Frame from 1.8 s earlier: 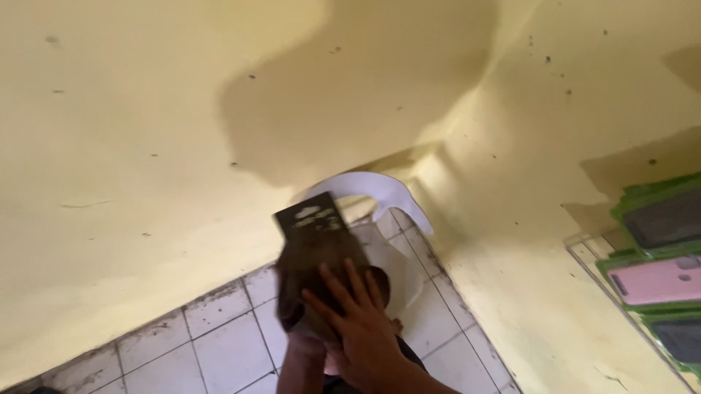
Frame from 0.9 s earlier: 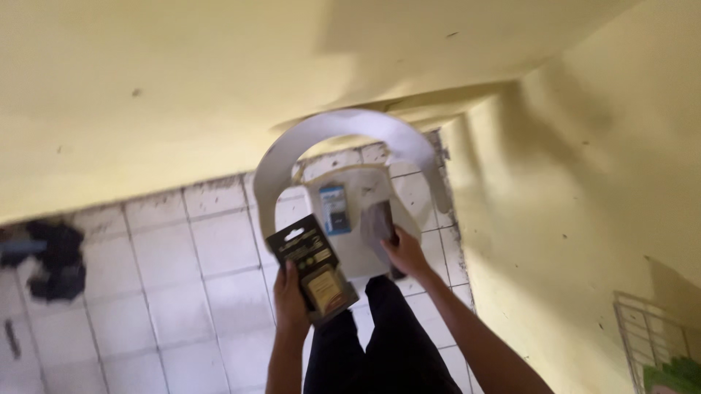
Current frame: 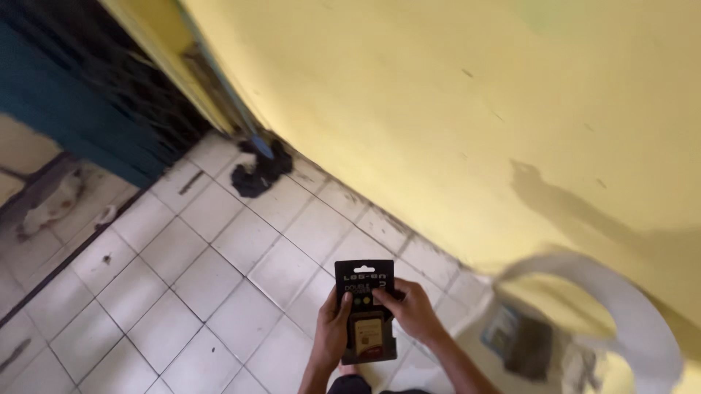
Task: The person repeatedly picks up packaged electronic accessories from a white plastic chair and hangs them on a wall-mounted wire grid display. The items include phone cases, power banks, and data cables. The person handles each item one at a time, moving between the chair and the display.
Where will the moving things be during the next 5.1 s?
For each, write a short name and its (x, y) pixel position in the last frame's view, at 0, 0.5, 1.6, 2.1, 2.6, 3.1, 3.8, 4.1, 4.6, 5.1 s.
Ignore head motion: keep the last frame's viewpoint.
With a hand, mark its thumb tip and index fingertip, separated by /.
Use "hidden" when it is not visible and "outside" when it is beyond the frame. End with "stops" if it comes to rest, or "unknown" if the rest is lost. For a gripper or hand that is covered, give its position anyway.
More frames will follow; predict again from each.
dark brown cloth: (530, 346) (530, 346) (530, 346) (530, 346) (530, 346) (530, 346) (530, 346) (530, 346) (544, 282) (542, 301)
blue and white ASUS battery pack: (498, 332) (498, 332) (498, 332) (498, 332) (498, 332) (498, 332) (498, 332) (498, 332) (498, 332) (526, 275)
left hand: (348, 290)/(358, 282) (332, 302)/(338, 289) unknown

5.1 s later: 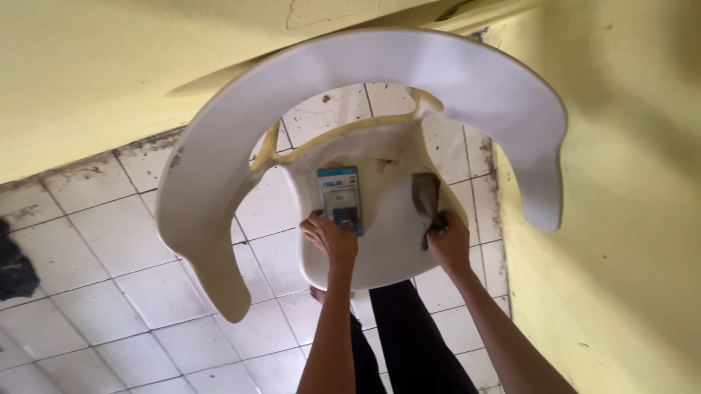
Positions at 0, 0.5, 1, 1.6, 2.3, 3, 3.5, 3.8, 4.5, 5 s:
dark brown cloth: (427, 204) (461, 252) outside outside outside hidden outside outside outside hidden
blue and white ASUS battery pack: (341, 200) (379, 239) hidden hidden hidden hidden hidden hidden hidden hidden
left hand: (348, 226)/(316, 211) (373, 238)/(339, 203) (405, 388)/(471, 375) outside/(475, 370) outside outside outside outside outside unknown
right hand: (435, 226)/(437, 217) (453, 282)/(454, 256) outside outside outside outside outside/(431, 365) outside/(366, 376) outside unknown

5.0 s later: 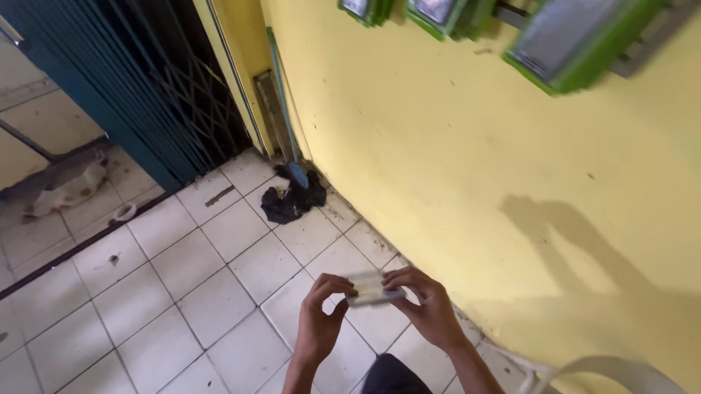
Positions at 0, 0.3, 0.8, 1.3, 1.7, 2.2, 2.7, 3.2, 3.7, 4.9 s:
blue and white ASUS battery pack: (372, 289) (358, 275) (379, 191) (398, 150) (445, 114) outside outside outside outside hidden
left hand: (352, 301)/(352, 290) (341, 291)/(339, 276) (356, 203)/(354, 186) (382, 152)/(393, 138) (425, 109)/(461, 57) outside outside outside outside (372, 237)/(375, 243)
right hand: (389, 297)/(387, 287) (381, 284)/(380, 276) (394, 201)/(399, 190) (397, 168)/(413, 163) (462, 132)/(511, 89) outside outside outside outside (313, 271)/(323, 275)

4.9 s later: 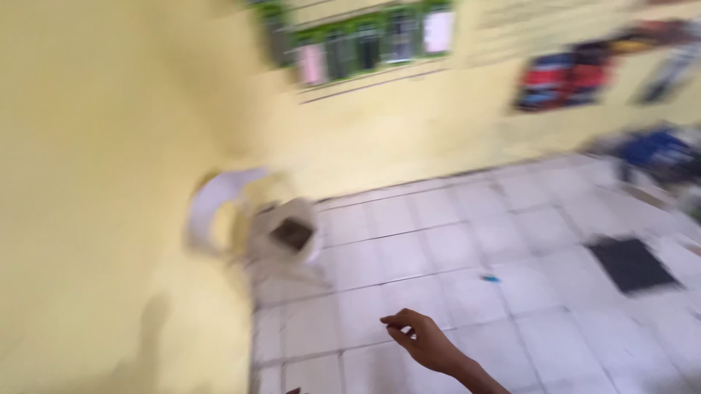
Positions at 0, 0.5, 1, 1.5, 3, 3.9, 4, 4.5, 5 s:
orange charger box: hidden hidden (625, 29) (625, 29) (643, 36) (674, 4) outside outside outside
left hand: (319, 368)/(320, 361) (436, 250)/(438, 247) (536, 174)/(541, 174) (605, 106)/(604, 107) (684, 10)/(652, 7) outside outside outside outside
right hand: (392, 330)/(384, 325) (558, 269)/(549, 262) (642, 207)/(632, 207) outside/(700, 92) (681, 4)/(674, 5) outside outside outside outside

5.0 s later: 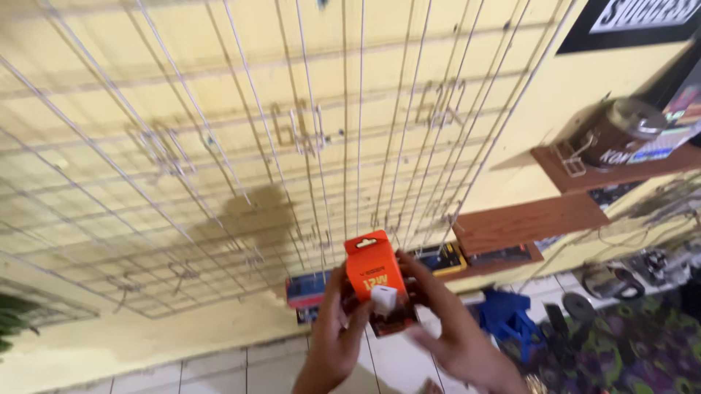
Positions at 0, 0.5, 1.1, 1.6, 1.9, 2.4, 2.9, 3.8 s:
orange charger box: (379, 282) (447, 208) (457, 142) (454, 129) (459, 145) stops
left hand: (369, 305)/(354, 260) (438, 249)/(426, 181) (445, 175)/(438, 124) (427, 162)/(421, 121) (431, 188)/(410, 157) (489, 302)/(482, 282) (431, 332)/(418, 320) (375, 300)/(354, 281)
right hand: (403, 328)/(405, 258) (442, 256)/(469, 192) (446, 185)/(466, 134) (436, 177)/(455, 127) (452, 223)/(473, 177) (516, 309)/(522, 292) (449, 321)/(443, 310) (392, 298)/(403, 277)

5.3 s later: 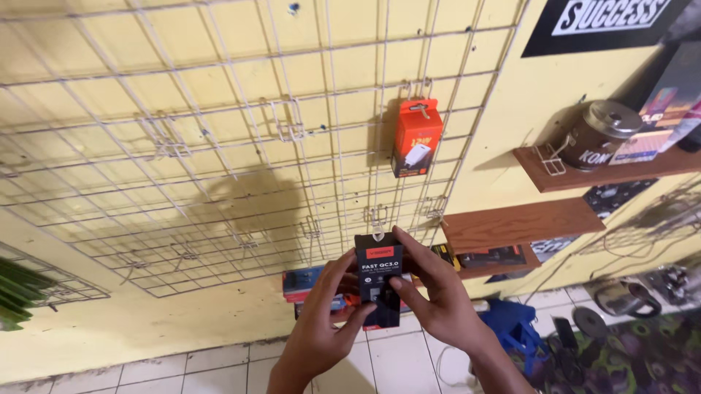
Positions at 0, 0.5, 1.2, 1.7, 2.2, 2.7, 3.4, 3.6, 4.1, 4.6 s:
black Fast QC3.0 charger box: (379, 280) (450, 147) outside outside outside outside stops
black Fast QC3.0 charger box: hidden hidden hidden hidden hidden hidden (382, 282) (382, 282) (377, 274) (408, 262)
left hand: (373, 310)/(352, 250) (431, 188)/(413, 68) outside outside outside (477, 35)/outside (397, 321)/(386, 304) (390, 320)/(376, 305) (373, 301)/(352, 281) (402, 307)/(368, 286)
right hand: (394, 285)/(397, 230) (472, 142)/(510, 42) outside outside outside (494, 9)/outside (436, 310)/(434, 296) (419, 314)/(418, 302) (391, 300)/(400, 282) (412, 277)/(423, 246)

